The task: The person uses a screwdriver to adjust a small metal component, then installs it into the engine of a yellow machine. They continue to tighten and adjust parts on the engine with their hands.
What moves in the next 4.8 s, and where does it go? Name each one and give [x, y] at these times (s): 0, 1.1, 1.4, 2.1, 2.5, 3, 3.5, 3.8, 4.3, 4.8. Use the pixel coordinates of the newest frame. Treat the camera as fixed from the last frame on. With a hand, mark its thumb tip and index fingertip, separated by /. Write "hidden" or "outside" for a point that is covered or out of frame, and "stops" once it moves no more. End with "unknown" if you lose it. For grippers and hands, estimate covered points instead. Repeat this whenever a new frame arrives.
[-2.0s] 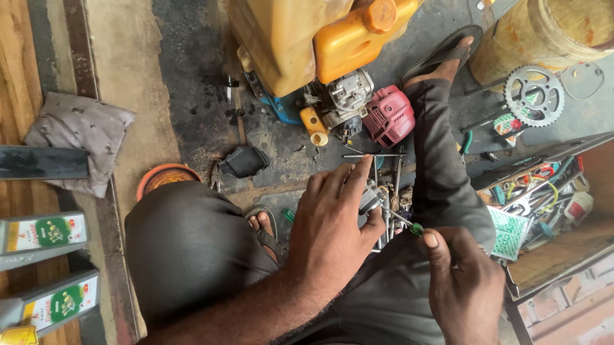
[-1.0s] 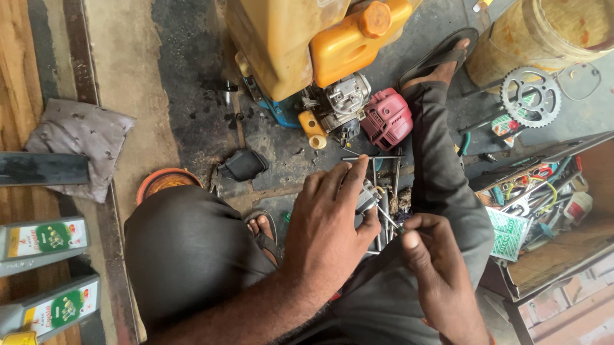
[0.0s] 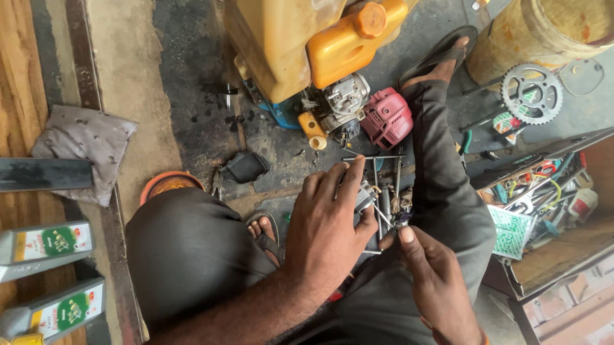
small metal carburetor: [358, 197] [359, 199] [358, 198] [357, 199] [358, 199] [356, 200] [360, 203] [356, 205] [362, 210] [364, 211]
short green-handled screwdriver: [396, 231] [399, 231] [399, 228] [400, 228] [396, 234] [396, 233] [394, 232] [415, 238] [422, 238] [415, 239]
left hand: [369, 211]/[355, 156] [366, 212]/[358, 157] [367, 211]/[357, 156] [365, 214]/[358, 158] [365, 217]/[363, 173] [364, 215]/[357, 174] [376, 213]/[365, 174] [371, 214]/[366, 194] [371, 231]/[371, 196] [373, 236]/[366, 192]
right hand: [401, 229]/[385, 240] [404, 221]/[389, 234] [405, 227]/[393, 239] [399, 241]/[403, 226] [393, 251]/[394, 236] [385, 239]/[390, 232] [393, 232]/[381, 246] [414, 251]/[414, 230] [421, 251]/[425, 228] [418, 255]/[415, 230]

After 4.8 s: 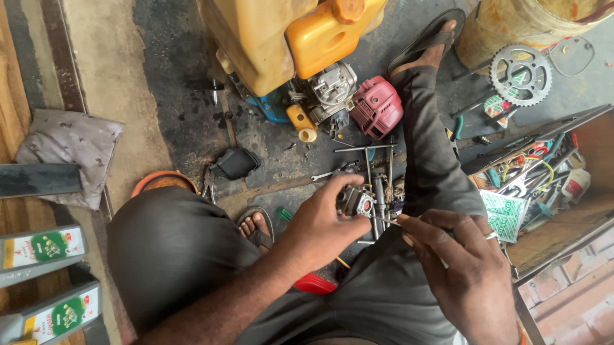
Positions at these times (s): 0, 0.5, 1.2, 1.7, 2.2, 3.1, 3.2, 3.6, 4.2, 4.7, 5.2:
small metal carburetor: [355, 201] [368, 201] [359, 191] [358, 192] [351, 193] [342, 189] [333, 185] [318, 182] [321, 181] [321, 180] [324, 186]
short green-handled screwdriver: [406, 226] [417, 230] [426, 226] [420, 227] [411, 221] [394, 212] [383, 211] [370, 206] [374, 205] [371, 210] [367, 223]
left hand: [364, 226]/[356, 182] [374, 232]/[372, 179] [375, 191]/[376, 178] [377, 197]/[375, 179] [358, 173]/[368, 180] [348, 170]/[356, 177] [337, 165]/[345, 173] [325, 158]/[330, 169] [329, 157]/[334, 168] [333, 157]/[334, 168] [343, 164]/[343, 174]
right hand: [409, 242]/[405, 218] [421, 224]/[433, 224] [435, 248]/[442, 224] [421, 243]/[448, 218] [415, 239]/[433, 217] [399, 233]/[424, 200] [393, 232]/[405, 210] [378, 220]/[395, 209] [379, 217]/[391, 206] [369, 220]/[384, 215] [359, 237]/[362, 225]

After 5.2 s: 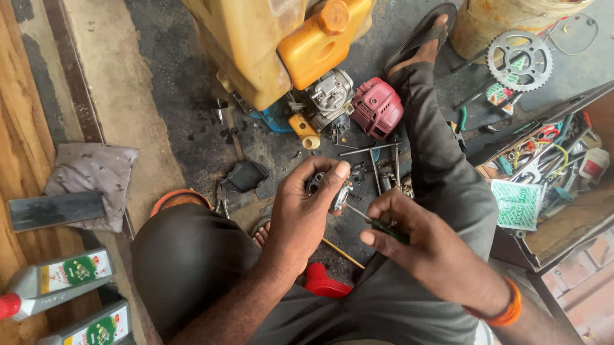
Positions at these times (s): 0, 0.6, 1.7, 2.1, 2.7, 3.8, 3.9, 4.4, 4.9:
small metal carburetor: [329, 191] [323, 187] [315, 188] [312, 187] [312, 191] [315, 190] [315, 189] [329, 182] [327, 181]
short green-handled screwdriver: [374, 223] [371, 218] [355, 229] [350, 224] [350, 225] [351, 224] [349, 224] [381, 215] [384, 209]
left hand: [344, 168]/[346, 177] [322, 160]/[321, 142] [313, 165]/[319, 172] [312, 166]/[316, 173] [308, 167]/[313, 172] [311, 170]/[314, 173] [314, 173]/[317, 179] [339, 162]/[343, 170] [341, 165]/[341, 168]
right hand: [367, 237]/[370, 225] [366, 229]/[369, 212] [354, 230]/[353, 223] [346, 228]/[340, 230] [339, 226]/[339, 215] [330, 217]/[324, 223] [334, 216]/[325, 224] [382, 230]/[376, 210] [383, 224]/[387, 202]

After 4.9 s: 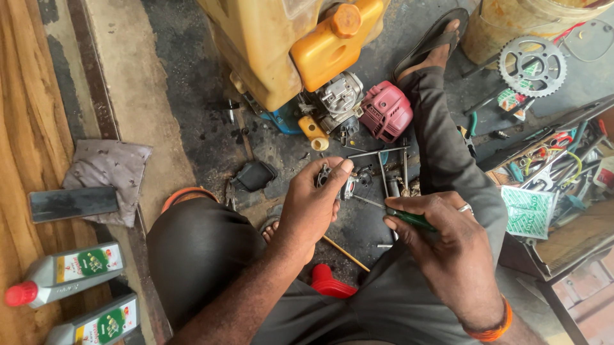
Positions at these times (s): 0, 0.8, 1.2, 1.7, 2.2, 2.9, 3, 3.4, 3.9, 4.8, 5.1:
small metal carburetor: [335, 182] [331, 179] [334, 180] [337, 185] [333, 177] [316, 158] [319, 159] [325, 163] [330, 166] [331, 172] [337, 174]
short green-handled screwdriver: [391, 211] [383, 208] [384, 209] [387, 207] [383, 203] [373, 189] [375, 189] [382, 188] [375, 201] [377, 204] [374, 214]
left hand: [349, 166]/[350, 170] [346, 166]/[335, 159] [352, 168]/[338, 159] [353, 171]/[339, 164] [354, 163]/[344, 161] [328, 145]/[324, 146] [334, 144]/[328, 147] [344, 150]/[334, 150] [351, 156]/[338, 152] [352, 162]/[340, 156] [360, 167]/[345, 157]
right hand: [390, 225]/[394, 203] [381, 226]/[401, 205] [388, 220]/[398, 203] [393, 205]/[404, 212] [393, 203]/[402, 217] [370, 193]/[375, 193] [375, 196]/[383, 187] [381, 198]/[386, 187] [379, 199]/[375, 215] [377, 214]/[382, 206] [373, 200]/[362, 218]

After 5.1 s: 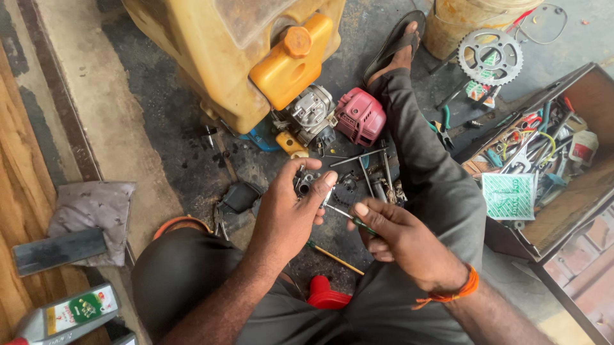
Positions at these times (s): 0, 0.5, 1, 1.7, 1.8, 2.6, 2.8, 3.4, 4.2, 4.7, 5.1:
small metal carburetor: [314, 187] [318, 190] [324, 199] [316, 205] [313, 204] [317, 200] [318, 199] [322, 200] [321, 198] stops
short green-handled screwdriver: [357, 220] [359, 224] [358, 230] [347, 242] [345, 241] [371, 212] [376, 208] [372, 208] stops
left hand: [334, 178]/[321, 169] [339, 182]/[325, 172] [340, 196]/[325, 185] [319, 177]/[316, 190] [314, 178]/[311, 189] [310, 167]/[321, 189] [316, 165]/[323, 188] [321, 170]/[321, 193] [322, 169]/[323, 194] [330, 173]/[323, 190] [328, 174]/[322, 189]
right hand: [354, 207]/[346, 226] [355, 218]/[349, 232] [359, 224]/[359, 218] [354, 261]/[339, 230] [342, 253]/[333, 231] [372, 227]/[371, 208] [375, 222]/[373, 199] [375, 222]/[380, 206] stops

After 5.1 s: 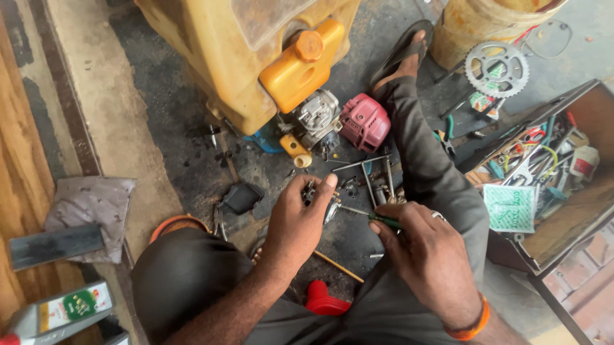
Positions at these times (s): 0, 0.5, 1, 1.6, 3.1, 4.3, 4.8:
short green-handled screwdriver: [372, 217] [369, 214] [367, 213] [370, 215] [370, 223] [363, 233] [362, 234]
right hand: [375, 230]/[383, 215] [367, 221]/[374, 214] [362, 224]/[378, 205] [376, 218]/[376, 225] [370, 223]/[368, 226] [359, 221]/[342, 237] [358, 220]/[346, 237]

